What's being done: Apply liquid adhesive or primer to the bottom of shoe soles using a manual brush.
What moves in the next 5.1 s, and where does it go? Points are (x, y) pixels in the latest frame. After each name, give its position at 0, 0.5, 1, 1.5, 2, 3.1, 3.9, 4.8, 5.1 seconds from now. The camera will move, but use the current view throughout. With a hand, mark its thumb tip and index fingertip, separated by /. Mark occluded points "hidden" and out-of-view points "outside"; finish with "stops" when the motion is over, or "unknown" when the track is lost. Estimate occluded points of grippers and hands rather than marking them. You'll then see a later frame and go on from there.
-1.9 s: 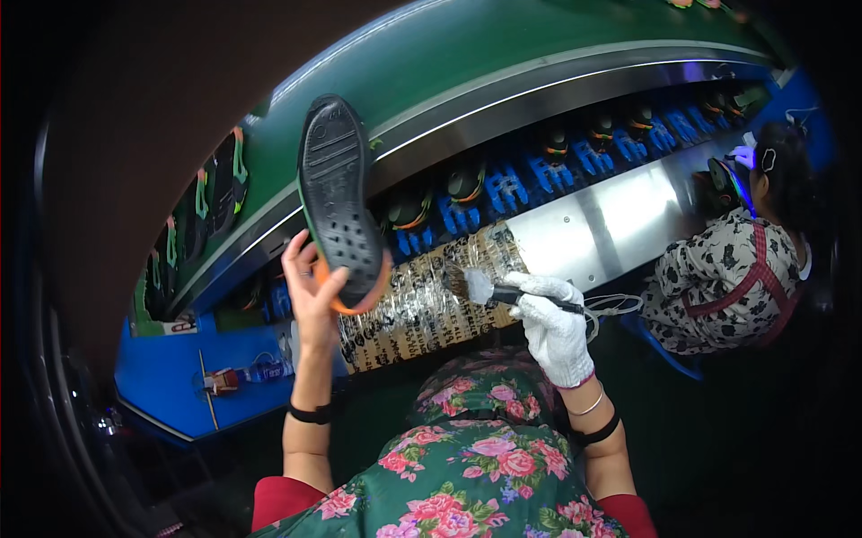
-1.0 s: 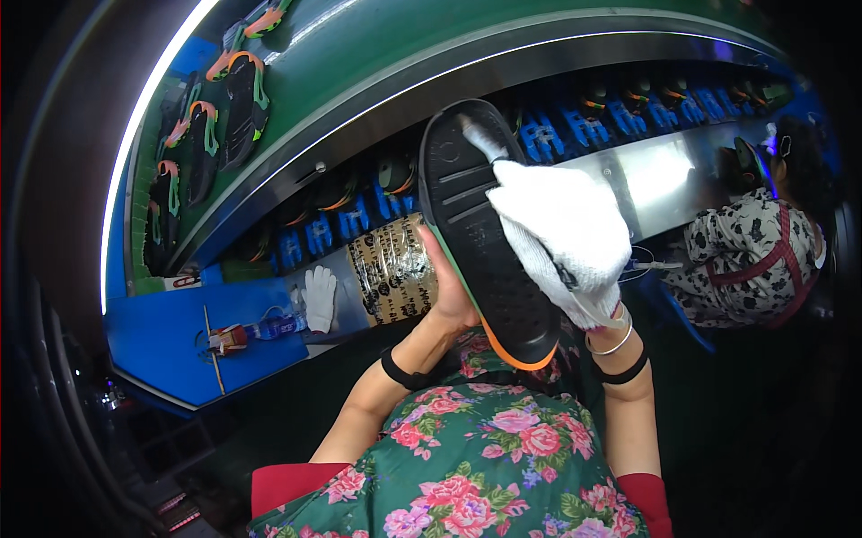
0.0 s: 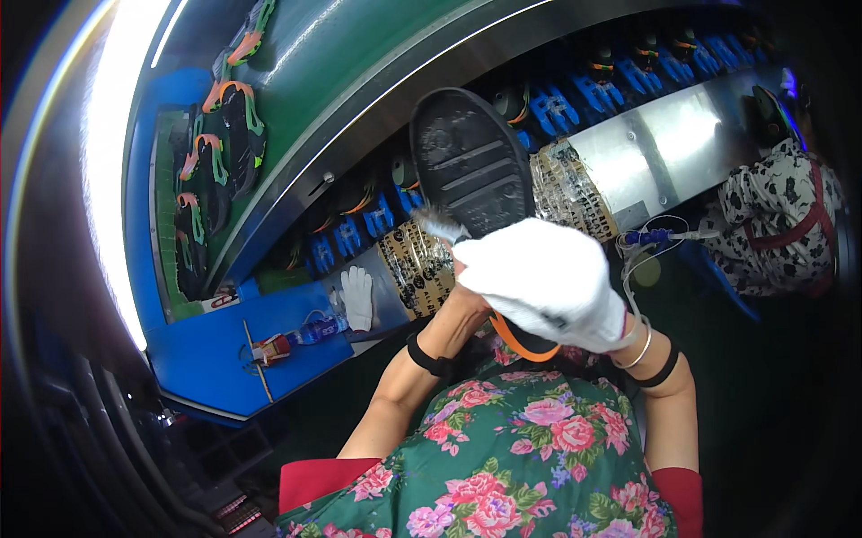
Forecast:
black shoe sole with orange and green trim: (488, 219) (459, 218) (451, 209) (431, 195) (428, 180) (435, 164) (465, 158) (490, 180) (523, 189)
glue brush with feed tube: (465, 242) (479, 213) (473, 262) (482, 264) (493, 268) (518, 267) (524, 257) (535, 292) (529, 309)
left hand: (432, 223)/(509, 200) (399, 221)/(481, 193) (389, 209)/(498, 218) (361, 208)/(474, 185) (351, 201)/(471, 162) (345, 196)/(471, 148) (374, 174)/(498, 142) (391, 168)/(522, 147) (441, 150)/(549, 161)
right hand: (497, 292)/(469, 267) (504, 266)/(481, 248) (493, 308)/(473, 288) (508, 295)/(498, 287) (512, 308)/(495, 297) (536, 300)/(527, 283) (551, 292)/(547, 282) (555, 322)/(547, 303) (560, 336)/(545, 324)

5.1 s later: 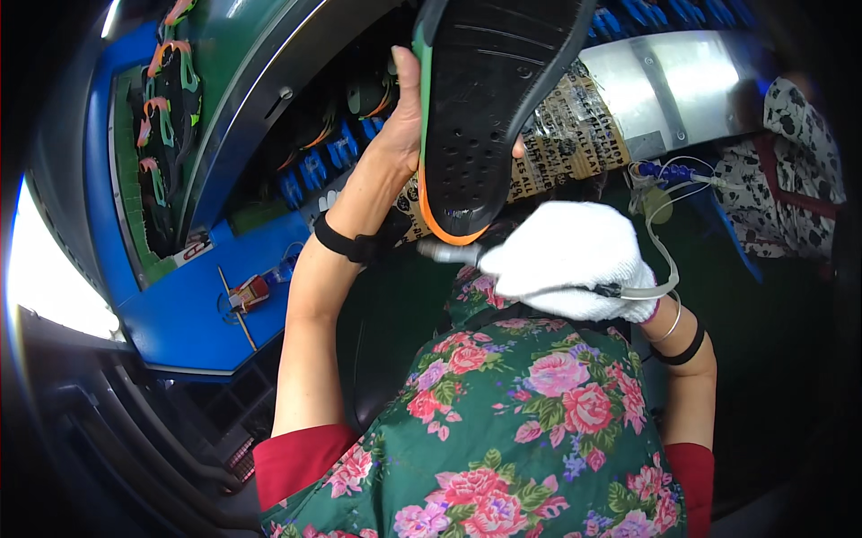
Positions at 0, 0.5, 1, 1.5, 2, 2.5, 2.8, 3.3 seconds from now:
black shoe sole with orange and green trim: (478, 94) (517, 110) (499, 112) (497, 115) (489, 85) (494, 92) (469, 81) (442, 63)
glue brush with feed tube: (482, 257) (481, 242) (524, 148) (524, 142) (521, 54) (508, 18) (487, 60) (474, 92)
left hand: (360, 54)/(516, 59) (452, 33)/(536, 91) (450, 74)/(508, 81) (429, 115)/(483, 105) (404, 108)/(513, 70) (437, 115)/(518, 89) (406, 106)/(499, 81) (388, 85)/(505, 54)
right hand: (526, 294)/(502, 282) (511, 287)/(489, 276) (554, 176)/(551, 165) (550, 180)/(546, 173) (564, 144)/(536, 104) (551, 139)/(528, 71) (531, 137)/(510, 90) (501, 167)/(475, 143)

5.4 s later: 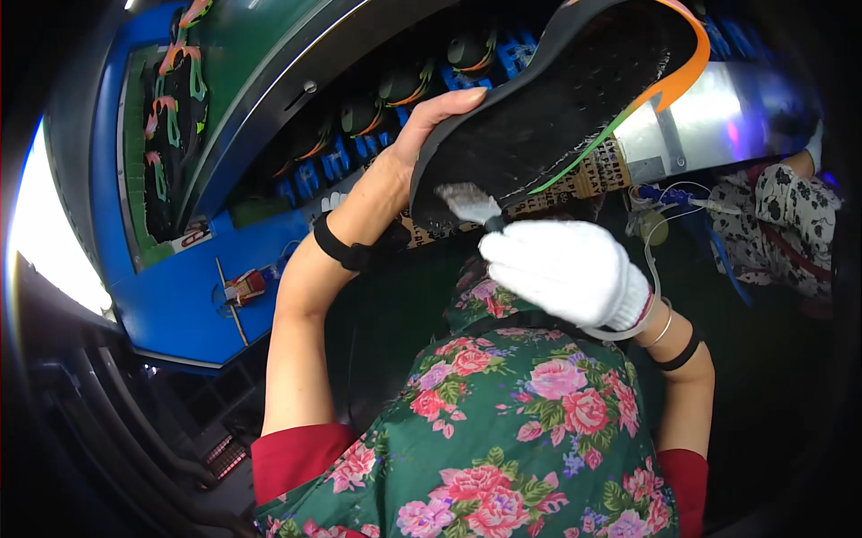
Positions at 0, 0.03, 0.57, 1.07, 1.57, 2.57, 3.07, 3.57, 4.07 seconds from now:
black shoe sole with orange and green trim: (559, 114) (557, 114) (532, 105) (494, 125) (226, 67) hidden hidden hidden hidden
glue brush with feed tube: (496, 225) (492, 234) (528, 187) (517, 213) (544, 186) (554, 178) (626, 175) (620, 153) (615, 125)
left hand: (454, 85)/(515, 100) (458, 85)/(516, 100) (458, 82)/(513, 92) (426, 114)/(509, 115) (199, 117)/(258, 43) outside unknown
right hand: (522, 279)/(499, 264) (520, 288)/(497, 273) (552, 224)/(547, 208) (530, 252)/(511, 237) (571, 199)/(564, 178) (569, 188)/(567, 168) (640, 190)/(640, 174) (633, 171)/(630, 152) (645, 151)/(642, 116)

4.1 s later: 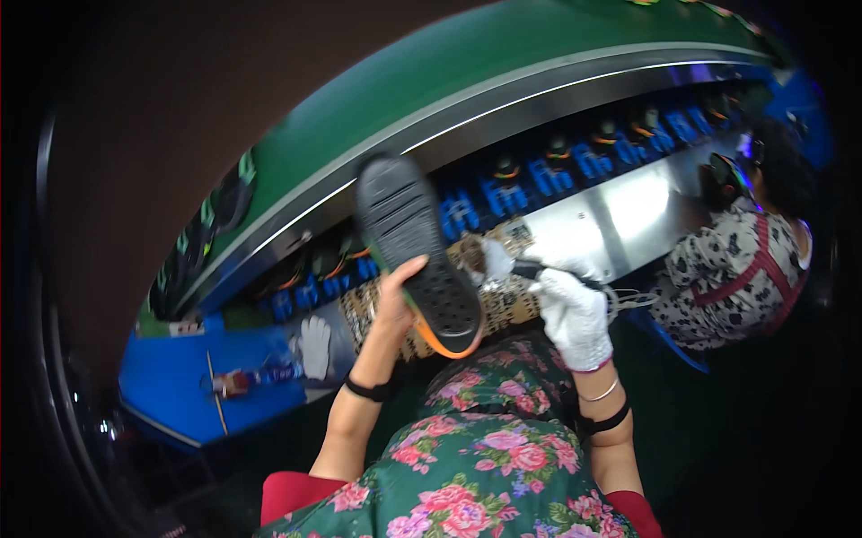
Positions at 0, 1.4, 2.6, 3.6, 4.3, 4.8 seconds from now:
black shoe sole with orange and green trim: (419, 256) (453, 276) (421, 274) (402, 251) (402, 251) (397, 247)
glue brush with feed tube: (525, 269) (417, 279) (446, 291) (439, 323) (450, 327) (454, 335)
left hand: (411, 263)/(423, 259) (392, 288)/(466, 268) (371, 271)/(450, 264) (349, 256)/(439, 244) (340, 263)/(432, 241) (356, 261)/(433, 246)
right hand: (546, 281)/(542, 259) (445, 321)/(423, 301) (462, 332)/(445, 313) (461, 353)/(449, 339) (472, 359)/(460, 344) (473, 362)/(465, 350)

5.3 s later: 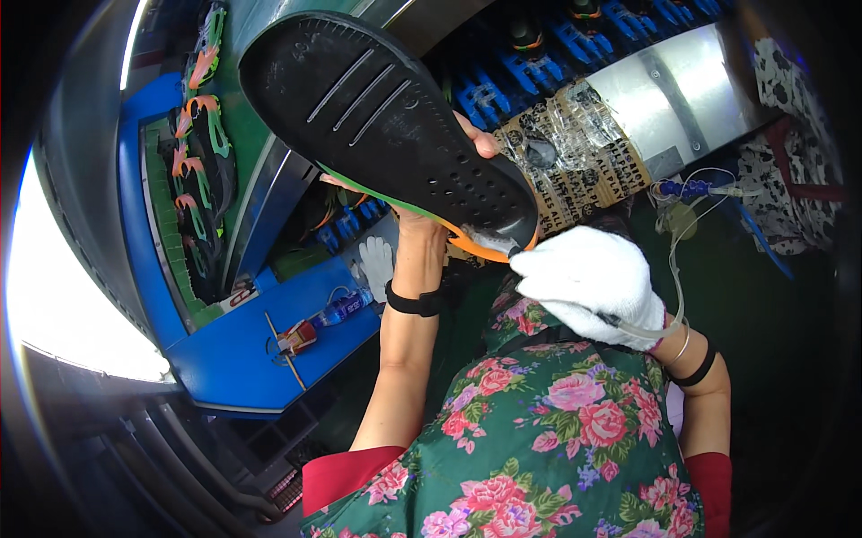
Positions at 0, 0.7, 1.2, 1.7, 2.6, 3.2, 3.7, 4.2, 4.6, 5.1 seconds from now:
black shoe sole with orange and green trim: (397, 141) (408, 134) (409, 134) (441, 132) (547, 164) (540, 171) (527, 157) (540, 156) (534, 156) (512, 145)
glue brush with feed tube: (517, 253) (510, 255) (525, 252) (540, 250) (526, 282) (570, 166) (574, 191) (556, 109) (554, 130) (519, 194)
left hand: (396, 153)/(452, 129) (325, 181)/(455, 117) (370, 159)/(472, 133) (407, 134)/(492, 123) (483, 102)/(555, 139) (511, 145)/(560, 150) (431, 168)/(528, 141) (474, 182)/(559, 151) (486, 177)/(562, 154) (462, 170)/(562, 141)

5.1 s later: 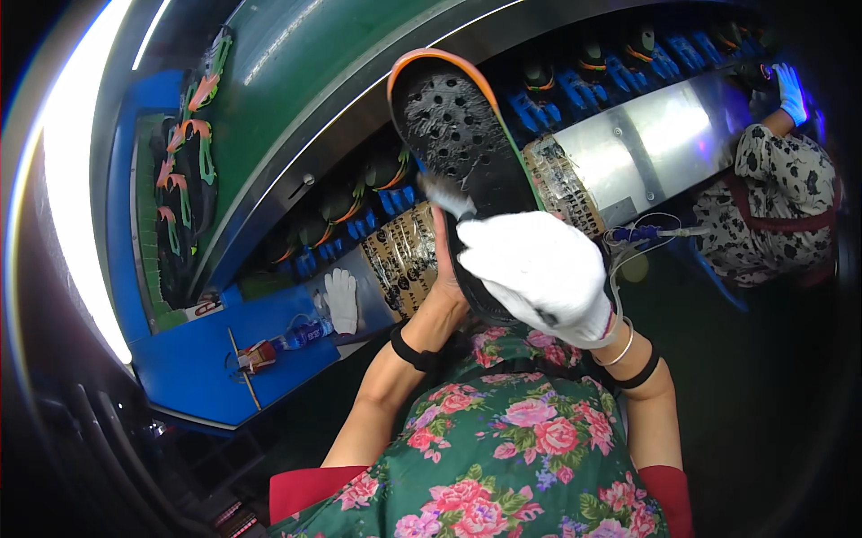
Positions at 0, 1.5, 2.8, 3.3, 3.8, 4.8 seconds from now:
black shoe sole with orange and green trim: (469, 182) (425, 171) (526, 176) (499, 180) (479, 192) (240, 216)
glue brush with feed tube: (470, 218) (469, 299) (490, 282) (503, 271) (496, 260) (538, 230)
left hand: (423, 201)/(513, 180) (379, 183)/(486, 144) (437, 158)/(479, 168) (440, 167)/(490, 167) (422, 182)/(495, 179) (193, 219)/(244, 148)
right hand: (501, 276)/(481, 250) (501, 322)/(490, 307) (517, 334)/(491, 317) (532, 293)/(531, 286) (504, 301)/(485, 292) (558, 233)/(556, 217)

